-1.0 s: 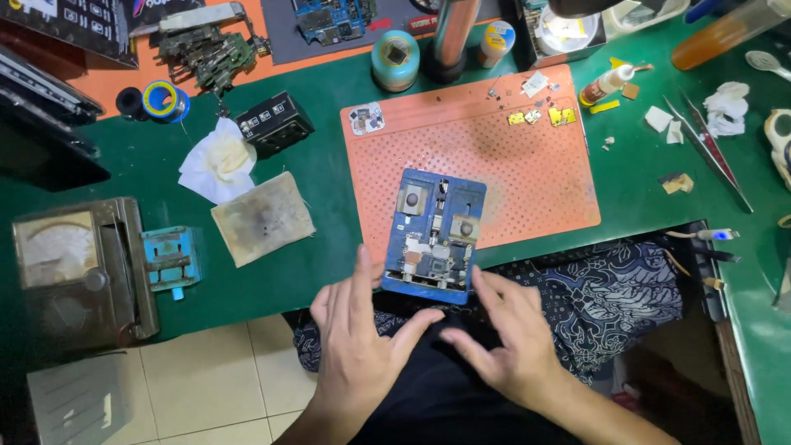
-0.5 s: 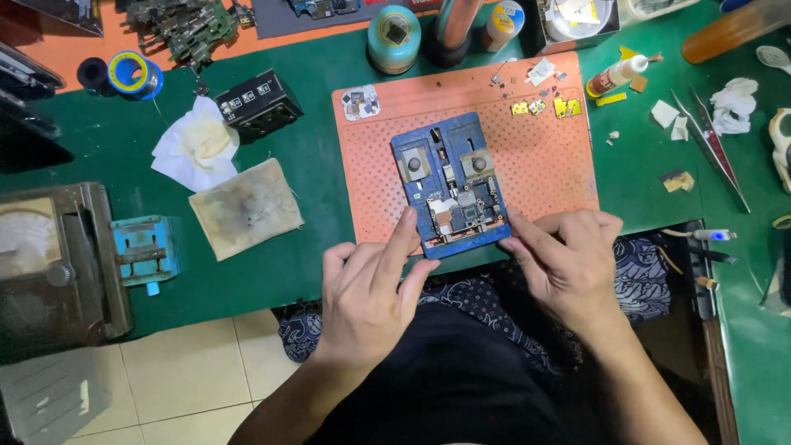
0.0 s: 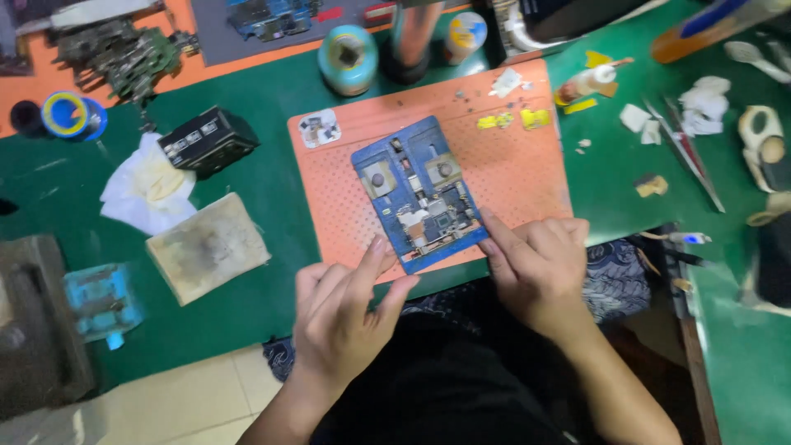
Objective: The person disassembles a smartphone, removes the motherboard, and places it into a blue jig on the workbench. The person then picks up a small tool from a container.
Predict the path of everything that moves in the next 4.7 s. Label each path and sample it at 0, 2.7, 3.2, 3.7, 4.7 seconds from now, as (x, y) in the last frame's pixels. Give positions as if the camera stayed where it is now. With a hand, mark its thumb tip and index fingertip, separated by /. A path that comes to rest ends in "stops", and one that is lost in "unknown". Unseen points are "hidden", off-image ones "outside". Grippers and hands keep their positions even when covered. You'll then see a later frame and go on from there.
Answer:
small dark metal hand tool: hidden hidden outside outside (516, 421)
right hand: (484, 238)/(485, 214) outside outside outside (546, 433)/(521, 418)

